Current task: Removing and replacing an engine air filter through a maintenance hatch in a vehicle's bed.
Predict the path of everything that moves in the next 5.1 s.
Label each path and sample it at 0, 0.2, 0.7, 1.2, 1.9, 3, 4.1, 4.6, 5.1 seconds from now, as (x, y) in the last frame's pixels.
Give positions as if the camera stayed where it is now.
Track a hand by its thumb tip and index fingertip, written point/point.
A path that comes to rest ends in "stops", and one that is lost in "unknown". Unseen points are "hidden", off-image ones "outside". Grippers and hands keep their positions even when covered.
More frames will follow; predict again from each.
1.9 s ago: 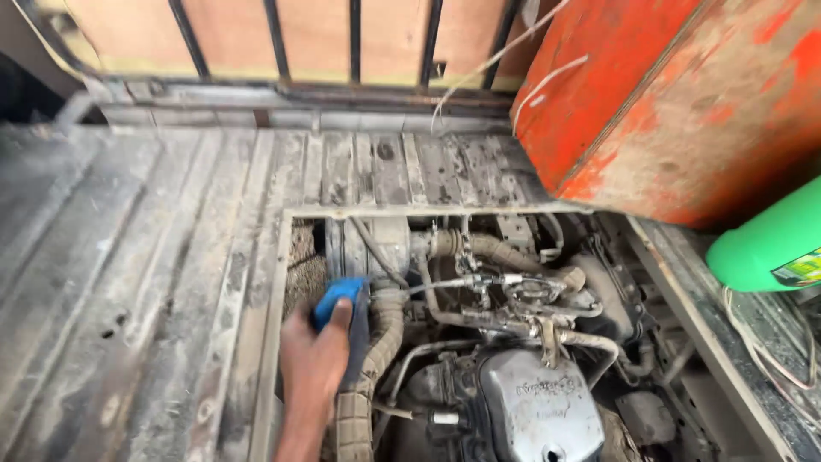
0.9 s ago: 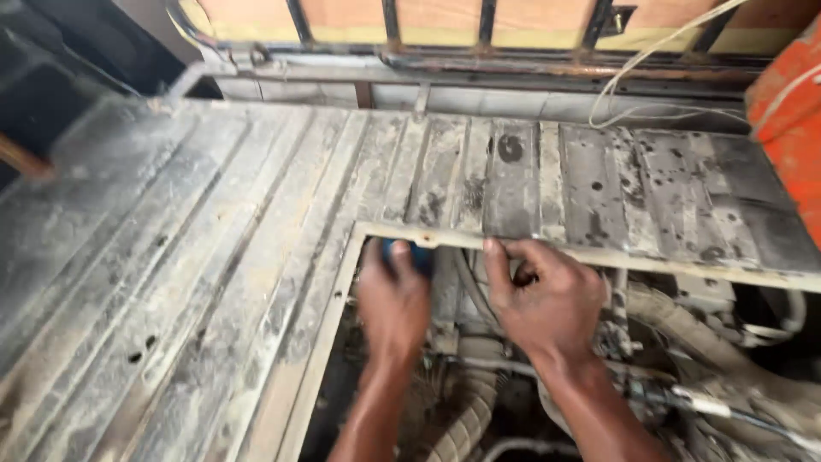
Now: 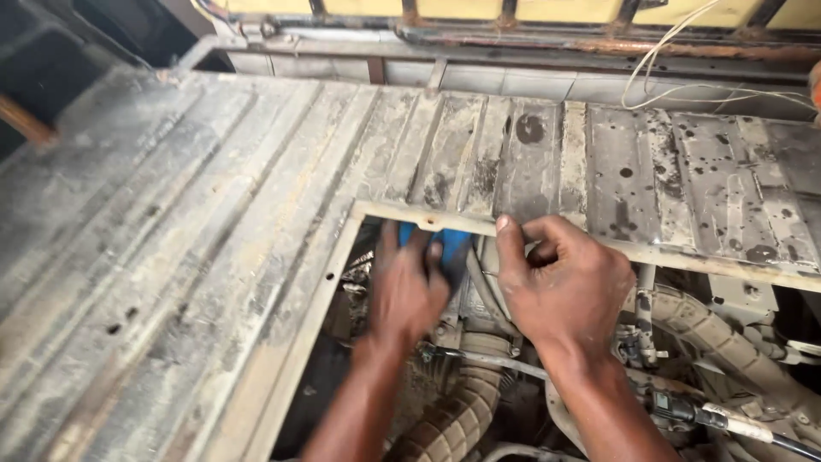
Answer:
blue and dark grey rag: (436, 246) (438, 243) (443, 236) (448, 229) (423, 280) hidden hidden hidden (425, 247)
left hand: (430, 241)/(414, 213) (444, 231)/(436, 223) (438, 224)/(435, 237) (463, 256)/(452, 207) (429, 321)/(409, 308) (400, 181)/(424, 185) (439, 211)/(444, 212) (443, 247)/(438, 235) (419, 247)/(425, 226)
right hand: (509, 229)/(520, 241) (505, 221)/(517, 234) (504, 226)/(518, 241) (483, 272)/(480, 260) (479, 263)/(476, 253) (482, 256)/(481, 256) (493, 251)/(490, 246) (486, 246)/(487, 241) (483, 251)/(487, 243)

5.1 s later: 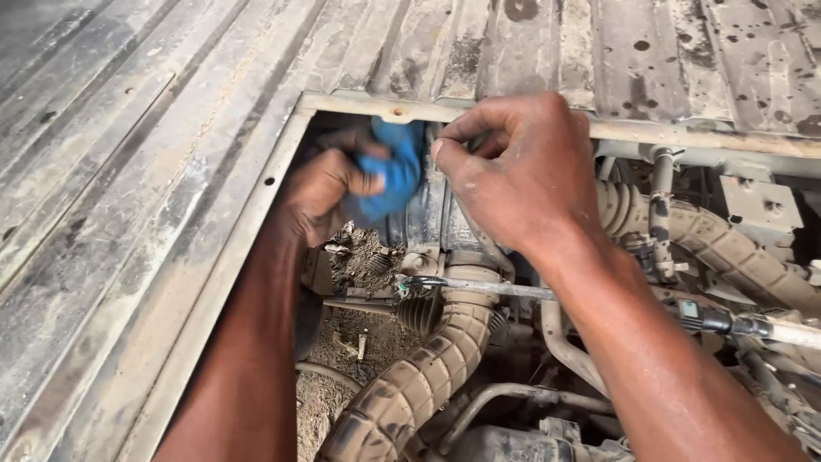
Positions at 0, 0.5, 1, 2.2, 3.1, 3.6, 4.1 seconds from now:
blue and dark grey rag: (389, 173) (373, 133) hidden hidden hidden (375, 146) hidden
left hand: (380, 171)/(388, 149) (397, 144)/(399, 112) (388, 129)/(406, 147) (392, 121)/(389, 115) (416, 153)/(418, 153) (371, 123)/(404, 119) (373, 184)/(369, 174)
right hand: (448, 151)/(453, 142) (449, 144)/(449, 139) (453, 136)/(453, 133) (459, 147)/(459, 136) (458, 140)/(458, 131) stops

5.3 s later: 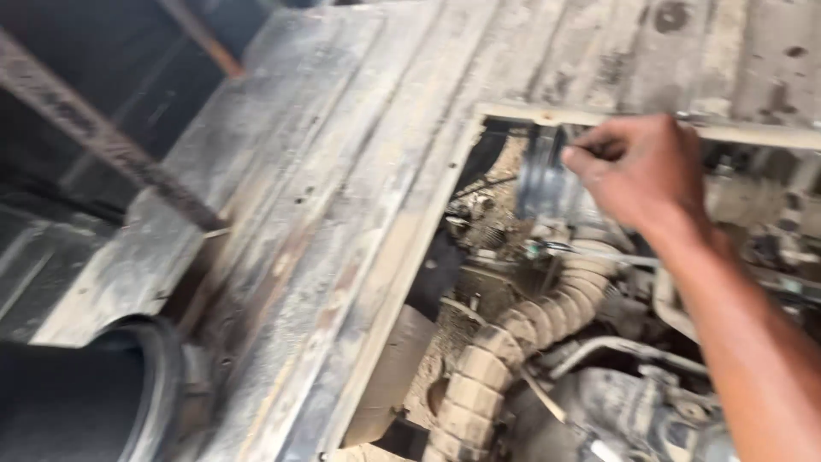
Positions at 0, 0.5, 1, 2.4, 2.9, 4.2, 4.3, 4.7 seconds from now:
cylindrical air filter with black foam sleeve: hidden hidden (462, 163) (564, 224) (588, 421) (585, 420) (582, 423) (593, 422)
right hand: (572, 158)/(583, 149) (581, 150)/(594, 150) (700, 55)/(568, 98) (632, 195)/(633, 148) (695, 403)/(723, 355) outside/(702, 437) outside/(717, 436) (665, 430)/(685, 415)

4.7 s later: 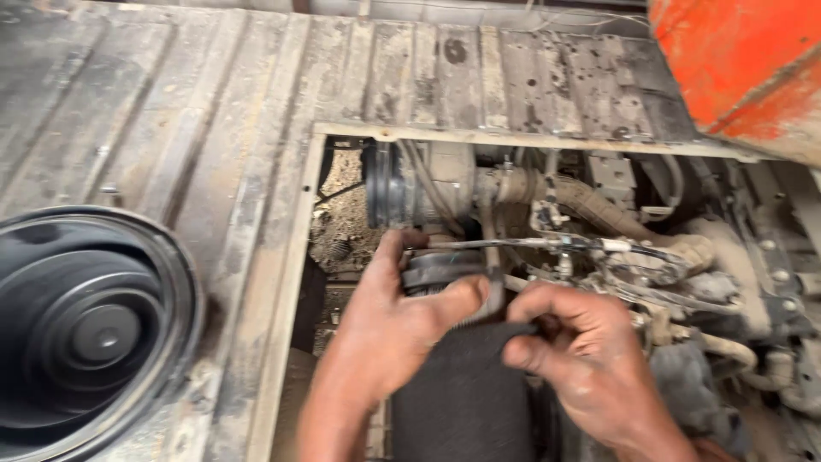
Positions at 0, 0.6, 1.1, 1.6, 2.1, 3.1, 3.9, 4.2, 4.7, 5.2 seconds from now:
cylindrical air filter with black foam sleeve: (462, 366) (487, 344) (499, 342) (499, 338) (498, 344) (521, 332) (524, 337) (471, 348) (460, 308) (457, 308)
left hand: (479, 290)/(438, 244) (475, 326)/(498, 297) (470, 335)/(505, 287) (466, 333)/(490, 288) (474, 328)/(480, 309) (482, 317)/(459, 314) (438, 296)/(421, 286) (342, 229)/(353, 247) (490, 312)/(426, 285) (489, 350)/(404, 274)
right hand: (507, 351)/(514, 335) (497, 316)/(508, 297) (510, 314)/(517, 295) (509, 315)/(516, 295) (513, 318)/(523, 292) (510, 373)/(576, 221) (563, 359)/(554, 246) (512, 379)/(502, 264) (529, 299)/(538, 282) (507, 291)/(525, 282)

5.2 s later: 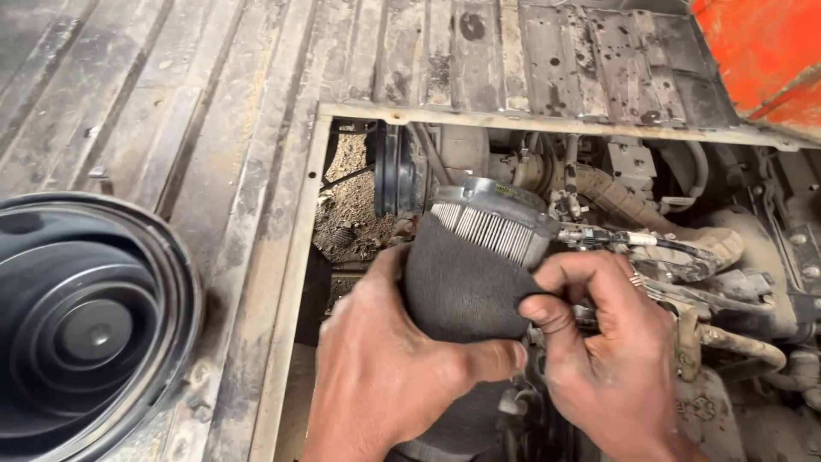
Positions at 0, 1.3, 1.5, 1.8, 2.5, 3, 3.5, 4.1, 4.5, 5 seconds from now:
cylindrical air filter with black foam sleeve: (472, 308) (496, 319) (506, 316) (507, 296) (487, 278) (492, 275) (466, 279) (460, 295) (459, 282) (441, 272)
left hand: (509, 357)/(415, 271) (512, 374)/(440, 277) (518, 365)/(421, 264) (528, 351)/(422, 248) (489, 337)/(420, 218) (492, 338)/(415, 210) (461, 347)/(428, 213) (513, 363)/(421, 243) (485, 349)/(381, 214) (462, 334)/(364, 200)
right hand: (526, 291)/(546, 282) (541, 315)/(564, 268) (559, 313)/(587, 268) (586, 306)/(628, 276) (524, 311)/(543, 307) (557, 322)/(555, 262) (585, 296)/(594, 261) (525, 295)/(545, 269) (523, 284)/(537, 288) (510, 312)/(521, 306)

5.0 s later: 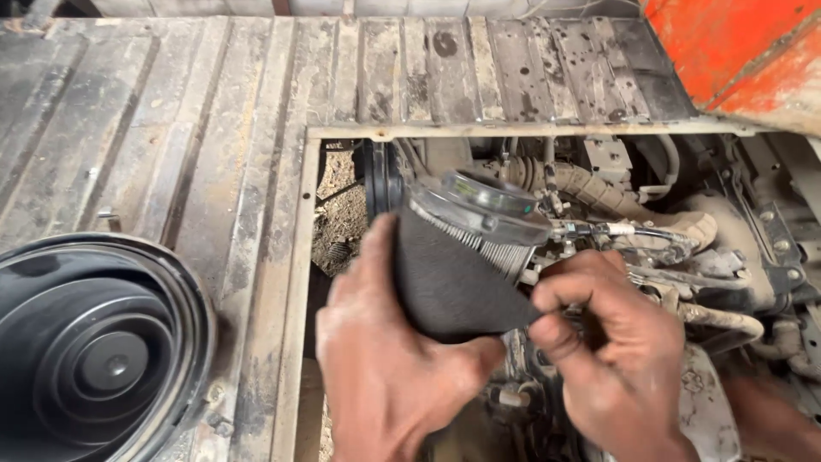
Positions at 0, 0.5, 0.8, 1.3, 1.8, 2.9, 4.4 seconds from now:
cylindrical air filter with black foam sleeve: (455, 282) (449, 286) (465, 289) (492, 278) (469, 312) (477, 314) (439, 337)
left hand: (482, 340)/(377, 219) (461, 349)/(384, 219) (457, 357)/(392, 219) (472, 363)/(414, 220) (457, 382)/(409, 239) (477, 401)/(414, 243) (451, 420)/(421, 294)
right hand: (525, 315)/(534, 309) (488, 361)/(494, 327) (504, 358)/(504, 327) (528, 326)/(548, 295) (540, 366)/(543, 348) (554, 345)/(565, 360) (640, 334)/(641, 294)

